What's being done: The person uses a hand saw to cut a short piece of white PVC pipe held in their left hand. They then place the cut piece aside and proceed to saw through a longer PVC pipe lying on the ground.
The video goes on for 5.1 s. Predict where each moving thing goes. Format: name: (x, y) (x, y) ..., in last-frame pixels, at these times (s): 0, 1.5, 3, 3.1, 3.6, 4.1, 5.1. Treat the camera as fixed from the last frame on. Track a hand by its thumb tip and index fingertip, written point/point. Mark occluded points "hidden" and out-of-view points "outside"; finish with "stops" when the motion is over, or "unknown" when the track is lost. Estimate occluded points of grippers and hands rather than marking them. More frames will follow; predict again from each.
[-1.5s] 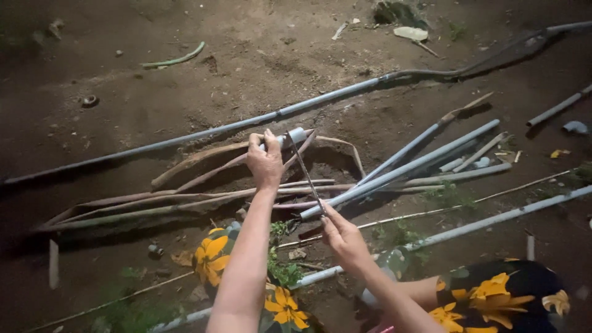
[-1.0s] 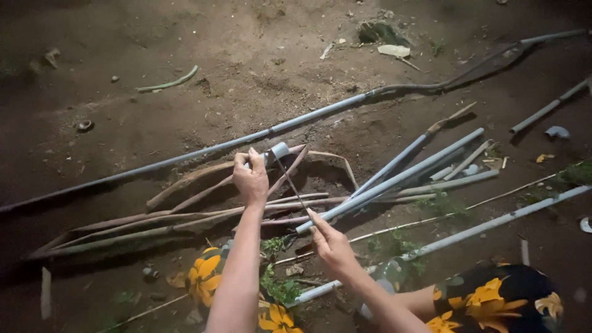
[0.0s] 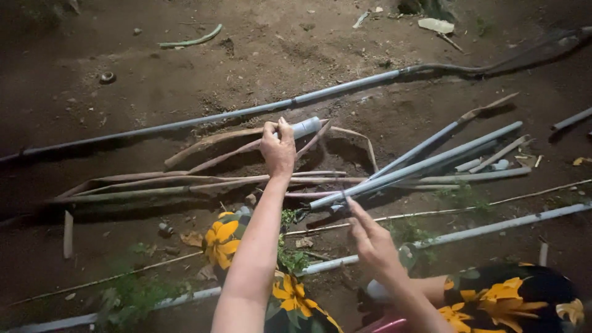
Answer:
short gray PVC pipe piece: (298, 130) (313, 137) (308, 128) (307, 127) (306, 131) (296, 127) (285, 118)
hacksaw blade: (341, 189) (326, 144) (318, 132) (314, 125) (315, 132) (312, 147) (430, 186)
left hand: (281, 120)/(282, 133) (302, 126)/(302, 134) (293, 119)/(292, 128) (293, 118)/(293, 127) (290, 119)/(291, 130) (280, 118)/(283, 128) (273, 115)/(277, 124)
right hand: (354, 225)/(351, 199) (340, 202)/(333, 185) (331, 192)/(327, 172) (326, 191)/(321, 172) (322, 196)/(319, 175) (333, 209)/(324, 190) (427, 220)/(430, 222)

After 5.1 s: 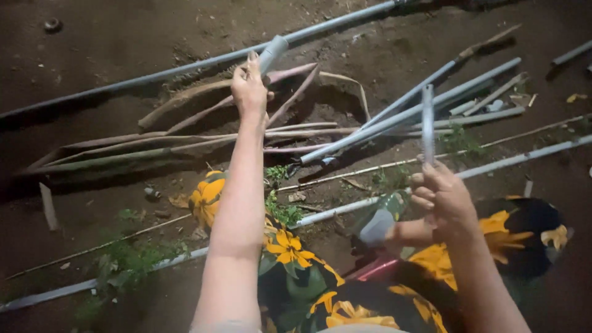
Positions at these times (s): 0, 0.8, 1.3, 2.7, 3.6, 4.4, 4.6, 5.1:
short gray PVC pipe piece: (265, 59) (253, 75) (258, 78) (291, 153) (310, 32) (316, 30) stops
hacksaw blade: (428, 130) (501, 102) (493, 91) outside (353, 32) (337, 36) (332, 32) (331, 34)
left hand: (251, 57)/(257, 68) (238, 71)/(247, 83) (248, 76)/(250, 87) (295, 154)/(284, 149) (317, 33)/(310, 27) stops
right hand: (424, 165)/(427, 168) (495, 173)/(496, 172) (490, 163)/(479, 153) outside (357, 59)/(355, 53) (347, 61)/(345, 54) stops

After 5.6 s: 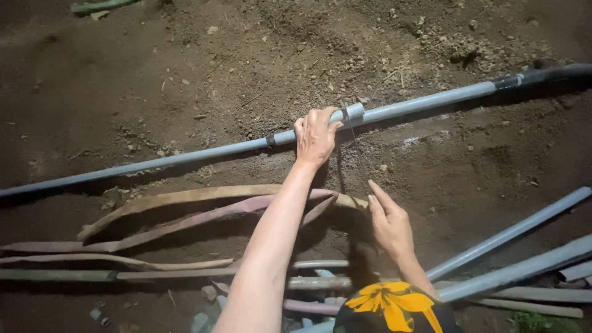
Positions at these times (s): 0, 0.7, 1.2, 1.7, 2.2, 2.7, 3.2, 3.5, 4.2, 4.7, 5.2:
hacksaw blade: (357, 148) (358, 151) (351, 139) (348, 119) (349, 134) (348, 123) (346, 109) (344, 105) (348, 122) stops
left hand: (342, 123)/(336, 109) (337, 130)/(332, 115) (332, 126)/(330, 120) (333, 129)/(330, 119) (334, 130)/(329, 118) (332, 127)/(329, 120) (336, 130)/(330, 118) (337, 141)/(330, 116) (332, 135)/(326, 118) stops
right hand: (373, 199)/(370, 181) (372, 207)/(372, 188) (362, 188)/(362, 170) (356, 163)/(356, 147) (357, 184)/(359, 167) (354, 169)/(355, 153) (352, 153)/(353, 137) (353, 152)/(353, 136) (353, 168)/(355, 151) stops

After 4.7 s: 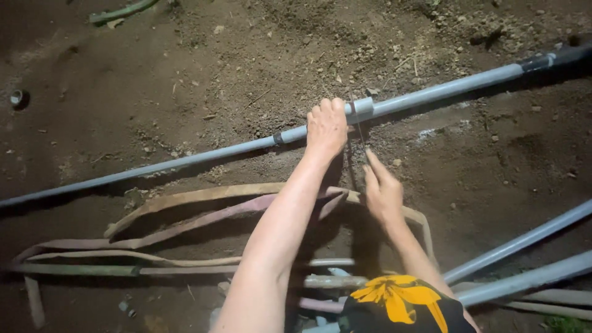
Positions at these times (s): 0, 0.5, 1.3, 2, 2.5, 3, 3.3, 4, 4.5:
hacksaw blade: (358, 120) (357, 118) (356, 112) (360, 126) (357, 109) (357, 117) (363, 140) (358, 128) (359, 136)
right hand: (366, 169)/(367, 151) (364, 168)/(365, 150) (362, 160)/(365, 143) (368, 175)/(369, 157) (364, 156)/(365, 138) (365, 163)/(367, 145) (370, 190)/(372, 171) (365, 178)/(366, 159) (365, 187)/(367, 169)

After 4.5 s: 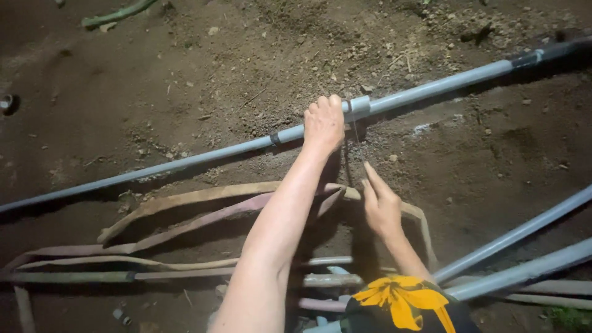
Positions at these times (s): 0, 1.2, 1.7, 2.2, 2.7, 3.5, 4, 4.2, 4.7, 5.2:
hacksaw blade: (356, 131) (361, 133) (356, 125) (361, 138) (362, 141) (364, 142) (363, 140) (364, 132) (367, 138) (368, 137)
right hand: (363, 182)/(364, 163) (373, 185)/(375, 167) (363, 173)/(364, 154) (372, 194)/(373, 174) (374, 194)/(373, 174) (383, 201)/(381, 181) (380, 199)/(380, 180) (382, 191)/(382, 175) (384, 195)/(381, 177) (380, 186)/(380, 170)

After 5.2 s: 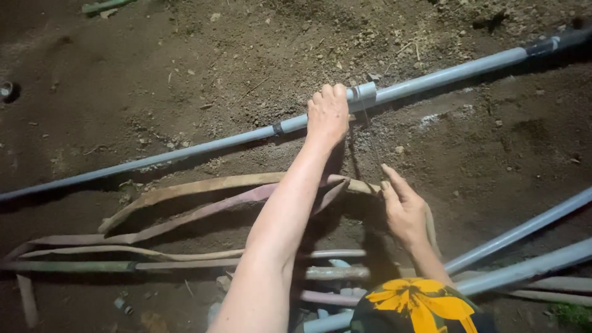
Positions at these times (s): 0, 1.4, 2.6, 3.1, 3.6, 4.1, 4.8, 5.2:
hacksaw blade: (372, 130) (363, 119) (357, 95) (359, 102) (361, 115) (358, 102) (356, 95) (360, 102)
left hand: (346, 117)/(338, 98) (345, 118)/(339, 98) (339, 108)/(341, 100) (342, 110)/(339, 99) (342, 113)/(338, 98) (341, 108)/(339, 98) (338, 108)/(338, 99) (343, 114)/(339, 98)
right hand: (384, 181)/(385, 164) (375, 168)/(374, 149) (365, 138)/(366, 119) (366, 149)/(368, 131) (367, 165)/(369, 146) (365, 150)/(367, 132) (362, 145)/(364, 128) (367, 151)/(369, 134)

